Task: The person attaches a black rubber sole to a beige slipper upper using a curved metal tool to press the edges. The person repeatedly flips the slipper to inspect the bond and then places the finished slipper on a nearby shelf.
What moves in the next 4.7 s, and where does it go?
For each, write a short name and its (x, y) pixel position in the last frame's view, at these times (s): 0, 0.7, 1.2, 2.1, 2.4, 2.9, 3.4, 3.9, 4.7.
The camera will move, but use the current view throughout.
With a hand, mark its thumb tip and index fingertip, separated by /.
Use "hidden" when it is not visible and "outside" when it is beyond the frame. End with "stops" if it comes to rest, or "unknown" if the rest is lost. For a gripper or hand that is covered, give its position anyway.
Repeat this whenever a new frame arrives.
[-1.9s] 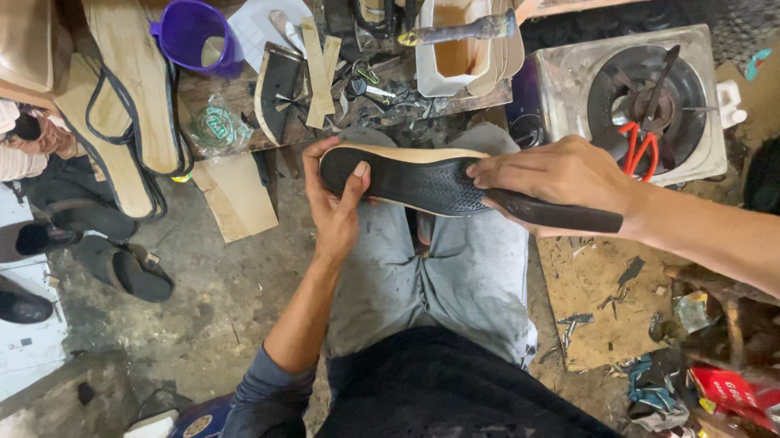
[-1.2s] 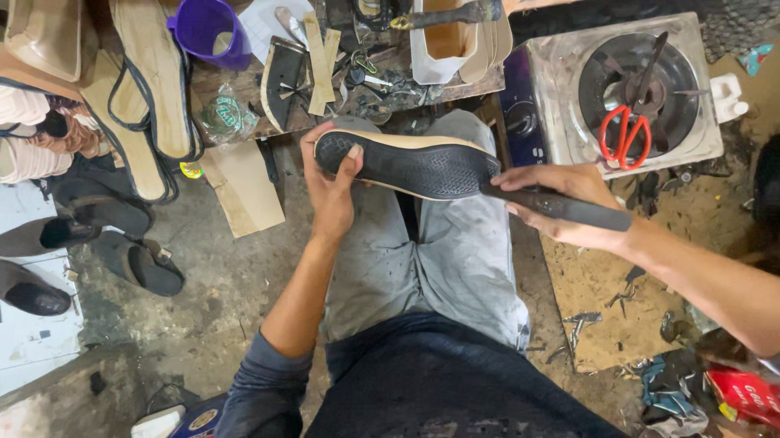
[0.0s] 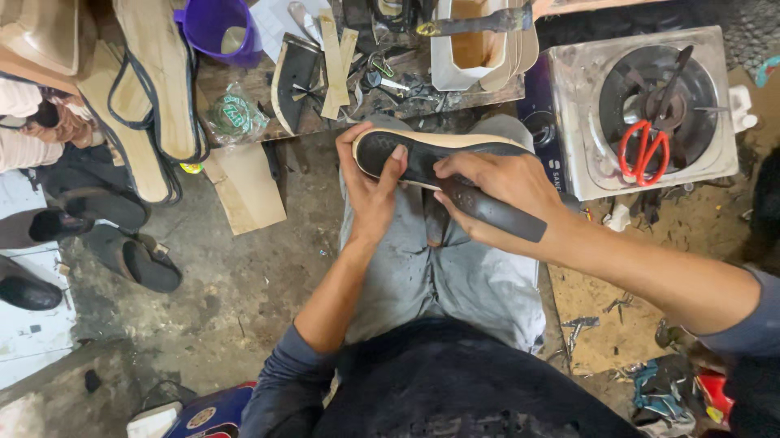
beige slipper with black sole on a last: (436, 158) (436, 145) (444, 148) (440, 151) (454, 152) (455, 152) (454, 154) (450, 157) (434, 190)
curved metal hammer with black handle: (490, 211) (503, 194) (520, 177) (567, 185) (652, 311) (450, 195) (486, 229) (539, 228) (508, 315)
left hand: (399, 151)/(367, 126) (384, 150)/(353, 127) (388, 148)/(358, 124) (390, 149)/(359, 120) (361, 142)/(373, 122) (357, 138)/(376, 120) (359, 139)/(375, 121) (350, 146)/(369, 128) (375, 192)/(380, 172)
right hand: (451, 202)/(457, 181) (478, 209)/(489, 184) (495, 219)/(509, 187) (548, 206)/(540, 219) (611, 328)/(608, 278) (441, 221)/(445, 211) (465, 247)/(469, 233) (500, 229)/(502, 221) (491, 176)/(485, 161)

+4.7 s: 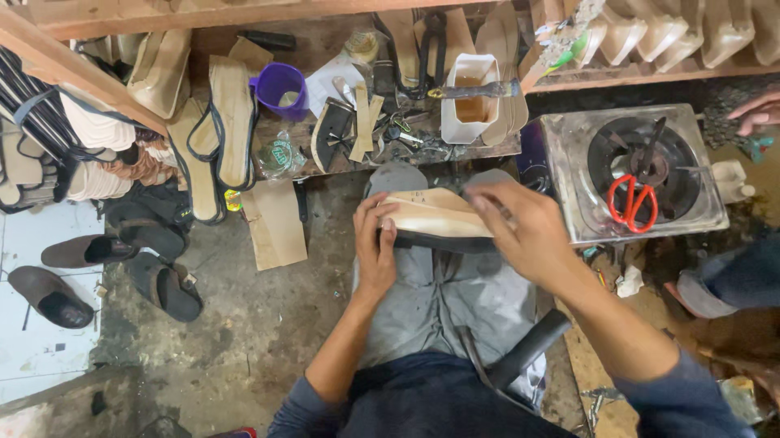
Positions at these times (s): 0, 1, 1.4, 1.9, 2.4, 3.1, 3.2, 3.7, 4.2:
beige slipper with black sole on a last: (439, 220) (427, 217) (430, 215) (434, 217) (444, 218) (447, 221) (448, 220) (449, 221) (458, 215)
small clear plastic bag: (345, 91) (345, 91) (345, 91) (342, 88) (361, 94) hidden hidden hidden hidden
left hand: (389, 221)/(394, 207) (381, 221)/(385, 207) (381, 220)/(388, 207) (383, 220)/(390, 206) (383, 221)/(388, 205) (378, 221)/(387, 207) (384, 219)/(391, 206) (398, 229)/(390, 202) (410, 190)/(402, 178)
right hand: (485, 207)/(481, 196) (359, 89)/(349, 81) (360, 106)/(363, 87) (345, 80)/(350, 72) (334, 61)/(350, 60) (721, 135)/(689, 144) (736, 154)/(711, 159) (716, 212)/(719, 188) (510, 229)/(520, 198)

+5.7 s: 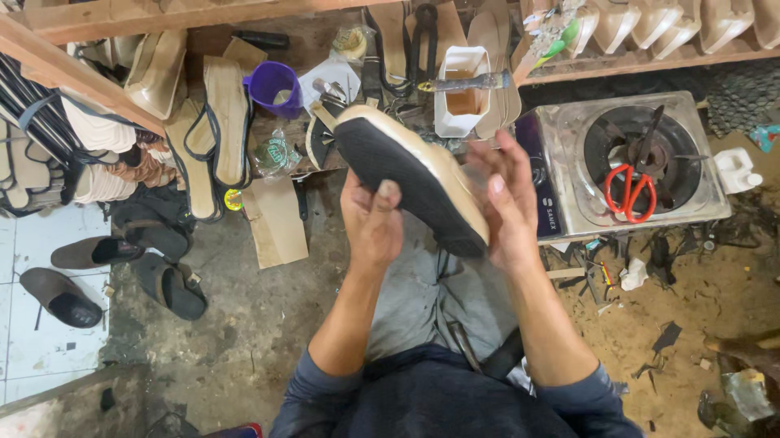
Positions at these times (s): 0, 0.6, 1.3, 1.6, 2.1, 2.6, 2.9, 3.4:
beige slipper with black sole on a last: (412, 178) (487, 183) (447, 164) (445, 163) (445, 163) (445, 160) (460, 167) (486, 227)
left hand: (397, 179)/(381, 134) (424, 121)/(424, 77) (395, 132)/(419, 121) (392, 131)/(417, 119) (404, 120)/(460, 113) (420, 115)/(470, 112) (411, 110)/(467, 99) (458, 213)/(476, 168)
right hand: (499, 185)/(483, 144) (511, 257)/(486, 206) (575, 212)/(483, 168) (582, 219)/(480, 171) (590, 229)/(488, 172) (598, 251)/(488, 174) (502, 269)/(506, 179) (513, 252)/(511, 214)

